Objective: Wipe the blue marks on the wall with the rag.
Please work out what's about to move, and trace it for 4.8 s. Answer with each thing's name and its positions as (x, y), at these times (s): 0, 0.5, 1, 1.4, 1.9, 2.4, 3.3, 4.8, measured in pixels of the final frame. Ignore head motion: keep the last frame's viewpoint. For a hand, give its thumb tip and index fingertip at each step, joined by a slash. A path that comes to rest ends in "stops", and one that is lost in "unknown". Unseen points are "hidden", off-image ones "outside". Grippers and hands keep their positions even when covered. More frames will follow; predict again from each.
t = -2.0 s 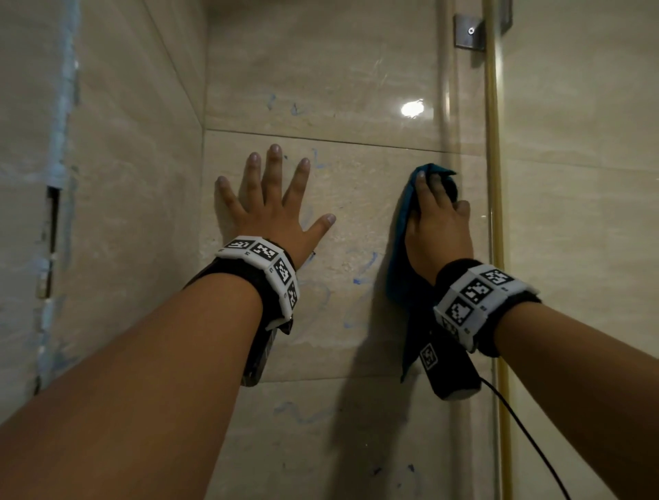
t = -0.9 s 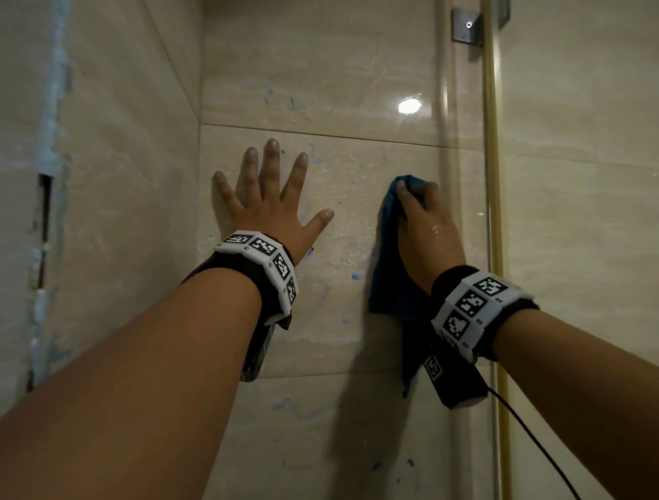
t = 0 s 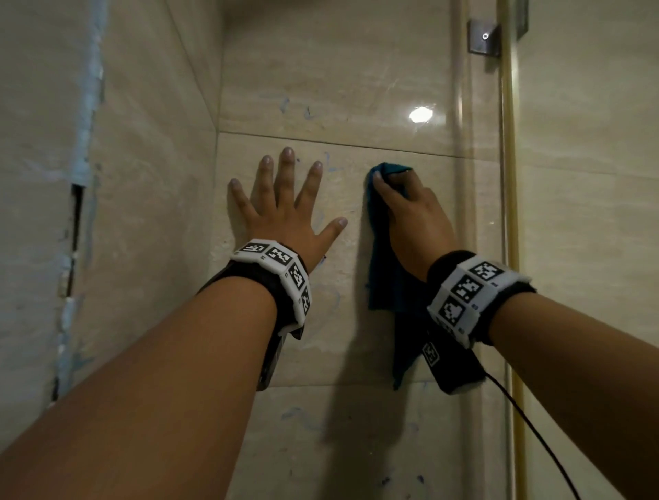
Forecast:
teal blue rag: (389, 270) (383, 268) (380, 268) (368, 247) (371, 251) (407, 260) (411, 295) (409, 279)
right hand: (393, 214)/(377, 170) (382, 213)/(362, 166) (371, 218)/(351, 172) (370, 194)/(353, 145) (368, 199)/(351, 149) (431, 210)/(424, 159) (432, 250)/(427, 196) (432, 243)/(436, 189)

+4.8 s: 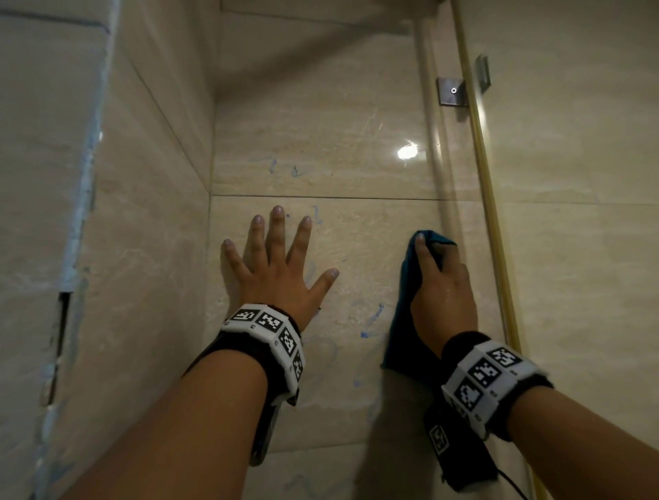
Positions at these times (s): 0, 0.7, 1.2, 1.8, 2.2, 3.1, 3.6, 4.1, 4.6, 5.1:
teal blue rag: (406, 324) (388, 335) (382, 331) (383, 312) (383, 322) (411, 318) (413, 336) (398, 345) (396, 350) (393, 360)
left hand: (337, 266)/(303, 214) (345, 286)/(312, 229) (344, 285)/(313, 230) (343, 286)/(313, 232) (344, 286)/(312, 231) (345, 284)/(313, 230) (344, 284)/(312, 231) (344, 284)/(313, 231) (344, 283)/(314, 229) (349, 332)/(322, 274)
right hand: (425, 286)/(423, 233) (394, 287)/(385, 231) (388, 278)/(380, 226) (395, 260)/(390, 209) (384, 266)/(372, 215) (434, 274)/(436, 223) (434, 295)/(434, 241) (407, 290)/(391, 240) (403, 298)/(388, 245) (391, 303)/(377, 250)

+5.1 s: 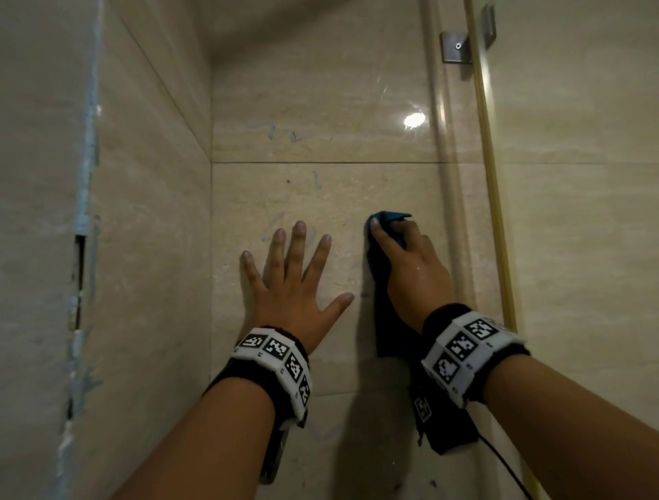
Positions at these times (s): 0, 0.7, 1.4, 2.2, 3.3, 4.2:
teal blue rag: (391, 318) (389, 330) (396, 350) (414, 337) (404, 360) (398, 360)
left hand: (349, 292)/(323, 238) (347, 292)/(323, 231) (343, 284)/(323, 231) (345, 288)/(322, 232) (346, 289)/(322, 232) (333, 276)/(322, 232)
right hand: (390, 265)/(377, 213) (371, 285)/(348, 239) (379, 303)/(349, 272) (431, 293)/(411, 240) (397, 307)/(372, 264) (380, 308)/(352, 269)

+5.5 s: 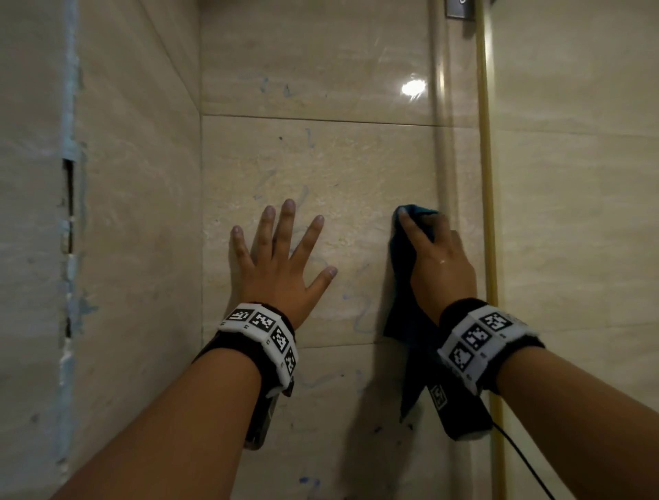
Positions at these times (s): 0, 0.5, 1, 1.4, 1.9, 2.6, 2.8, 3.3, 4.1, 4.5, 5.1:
teal blue rag: (406, 307) (402, 316) (388, 320) (390, 348) (388, 355) (396, 312) (407, 312) (384, 348) (388, 380) (395, 386) (394, 367)
right hand: (423, 260)/(404, 210) (420, 260)/(416, 224) (401, 273)/(376, 229) (376, 285)/(351, 261) (371, 295)/(344, 277) (403, 253)/(381, 213) (435, 262)/(414, 214) (402, 304)/(382, 254) (361, 327)/(342, 310) (369, 342)/(346, 321) (410, 307)/(413, 267)

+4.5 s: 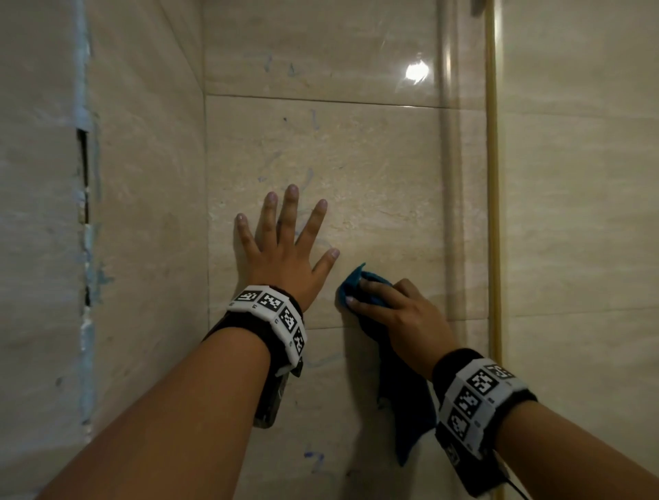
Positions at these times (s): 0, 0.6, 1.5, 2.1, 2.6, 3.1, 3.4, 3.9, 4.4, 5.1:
teal blue rag: (396, 366) (396, 348) (369, 347) (414, 301) (378, 290) (365, 290) (380, 283) (374, 258) (377, 252) (325, 166)
left hand: (337, 250)/(317, 196) (337, 252)/(317, 198) (370, 225)/(358, 212) (383, 261)/(384, 264) (375, 240)/(370, 238) (361, 214)/(353, 211) (361, 214)/(365, 204) (369, 209)/(370, 160) (351, 186)/(359, 161) (300, 113)/(301, 80)
right hand: (371, 325)/(349, 303) (412, 290)/(415, 251) (377, 264)/(374, 258) (419, 209)/(413, 208) (407, 224)/(415, 222) (363, 246)/(370, 229) (380, 226)/(378, 220) (375, 181)/(371, 185) (376, 190)/(369, 187) (391, 129)/(387, 111)

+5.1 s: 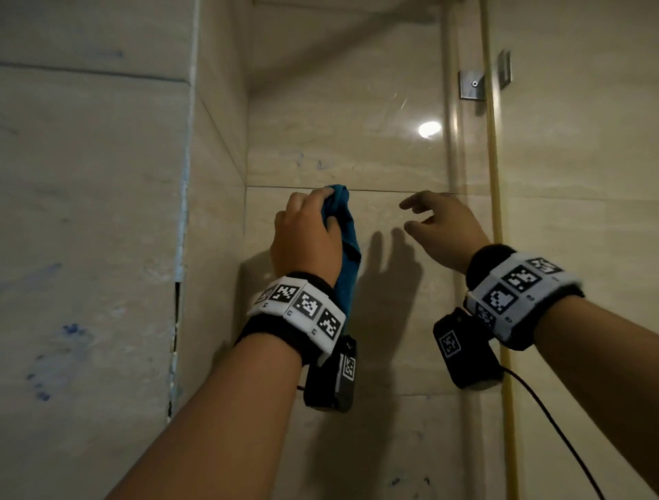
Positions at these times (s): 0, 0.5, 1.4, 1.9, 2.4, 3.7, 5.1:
teal blue rag: (347, 253) (313, 235) (298, 211) (298, 197) (301, 181) (333, 204) (345, 275)
left hand: (327, 211)/(328, 183) (315, 220)/(323, 179) (315, 209)/(314, 158) (312, 191)/(313, 145) (323, 176)/(318, 132) (349, 192)/(356, 155) (361, 257)/(366, 220)
right hand: (405, 219)/(401, 202) (380, 220)/(393, 174) (377, 223)/(393, 180) (379, 224)/(394, 181) (378, 223)/(394, 180) (377, 222)/(393, 179) (380, 323)/(422, 236)

